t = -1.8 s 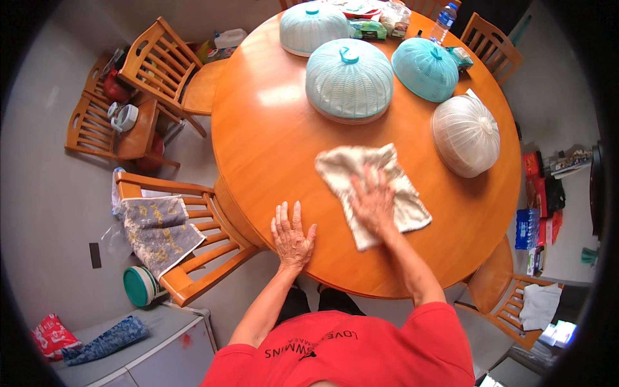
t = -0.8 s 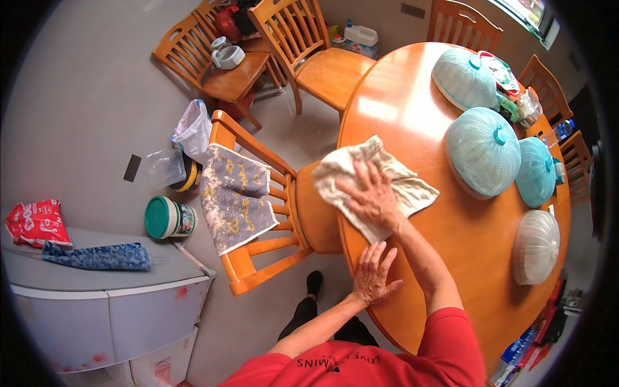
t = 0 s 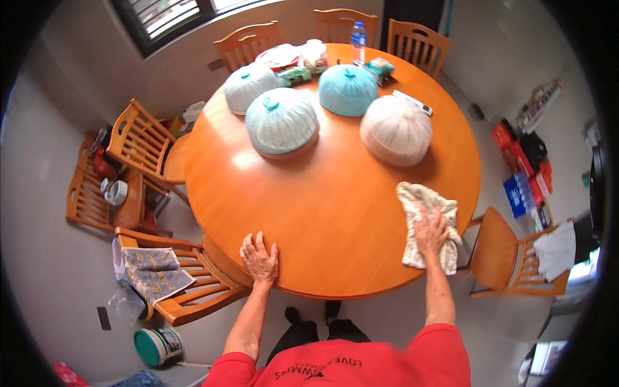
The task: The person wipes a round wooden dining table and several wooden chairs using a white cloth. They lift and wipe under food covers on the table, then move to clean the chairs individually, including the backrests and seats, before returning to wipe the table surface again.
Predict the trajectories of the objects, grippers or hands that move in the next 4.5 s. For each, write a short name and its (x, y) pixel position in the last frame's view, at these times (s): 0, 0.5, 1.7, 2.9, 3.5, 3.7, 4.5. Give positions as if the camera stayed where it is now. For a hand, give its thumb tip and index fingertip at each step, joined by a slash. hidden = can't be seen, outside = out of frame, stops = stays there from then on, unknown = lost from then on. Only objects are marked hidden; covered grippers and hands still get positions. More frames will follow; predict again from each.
white cloth: (428, 224) (386, 275) (465, 170) (361, 283) (283, 288) (334, 271) (283, 282)
left hand: (275, 246)/(259, 233) (268, 240)/(257, 229) (247, 253)/(235, 244) (283, 273)/(269, 257) (253, 308)/(261, 307) (273, 308)/(269, 303) (307, 275)/(271, 281)
right hand: (415, 224)/(424, 207) (374, 272)/(398, 268) (463, 166)/(470, 161) (373, 269)/(382, 276) (297, 284)/(293, 275) (327, 283)/(331, 264) (351, 265)/(343, 249)

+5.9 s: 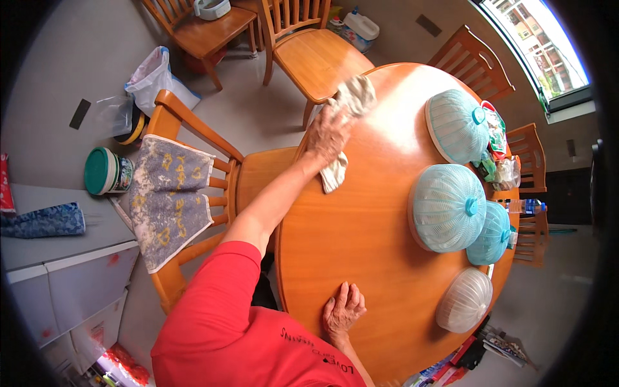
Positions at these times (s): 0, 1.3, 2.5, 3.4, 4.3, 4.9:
white cloth: (343, 126) (335, 122) (320, 331) (389, 366) (424, 273) (434, 266)
left hand: (346, 133)/(355, 118) (348, 116)/(336, 87) (329, 348)/(332, 342) (365, 317)/(367, 306) (339, 260)/(343, 240) (341, 260)/(344, 240)
right hand: (334, 300)/(346, 285) (330, 301)/(342, 288) (347, 338)/(340, 324) (399, 371)/(406, 368) (421, 263)/(437, 256) (430, 261)/(444, 257)

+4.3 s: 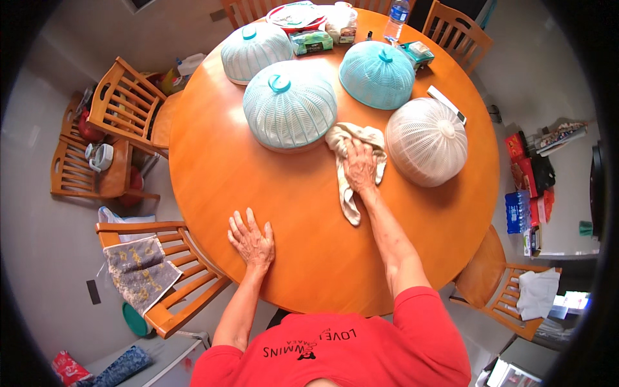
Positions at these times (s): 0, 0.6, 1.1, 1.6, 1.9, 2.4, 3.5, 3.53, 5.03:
white cloth: (356, 163) (362, 148) (405, 210) (288, 199) (241, 164) (223, 180) (366, 275) (375, 275) (440, 209)
left hand: (266, 225)/(247, 210) (266, 224)/(246, 209) (268, 221)/(247, 208) (274, 225)/(244, 211) (280, 228)/(248, 213) (273, 230)/(244, 216) (322, 256)/(316, 240) (327, 256)/(322, 240) (391, 250)/(384, 218)
right hand: (344, 160)/(347, 140) (354, 149)/(362, 133) (403, 206)/(415, 193) (275, 213)/(273, 189) (235, 175)/(227, 153) (227, 202)/(211, 186) (353, 290)/(356, 275) (361, 288)/(366, 273) (423, 214)/(433, 196)

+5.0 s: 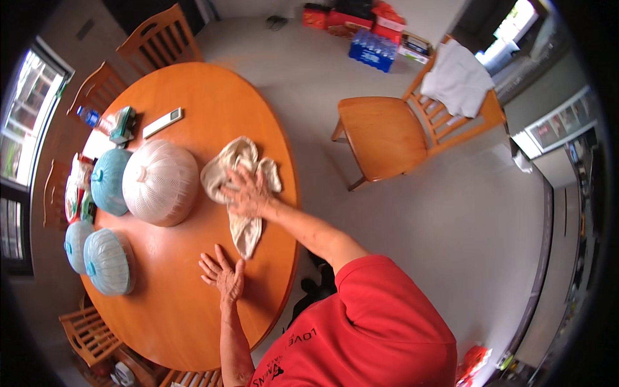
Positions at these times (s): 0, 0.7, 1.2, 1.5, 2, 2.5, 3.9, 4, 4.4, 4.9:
white cloth: (241, 186) (274, 252) (278, 197) (272, 169) (267, 160) (278, 229) (214, 79) (216, 90) (218, 115) (197, 102)
left hand: (242, 260)/(213, 248) (245, 253)/(213, 238) (298, 262)/(263, 236) (296, 265)/(267, 243) (289, 268)/(263, 246) (284, 259)/(262, 241) (265, 169)/(241, 160) stops
right hand: (231, 210)/(222, 190) (267, 265)/(263, 251) (274, 188)/(295, 170) (270, 158)/(289, 142) (265, 155)/(277, 144) (267, 233)/(291, 215) (213, 86)/(206, 78) (216, 97)/(206, 90) (216, 130)/(208, 115) (193, 115)/(188, 102)

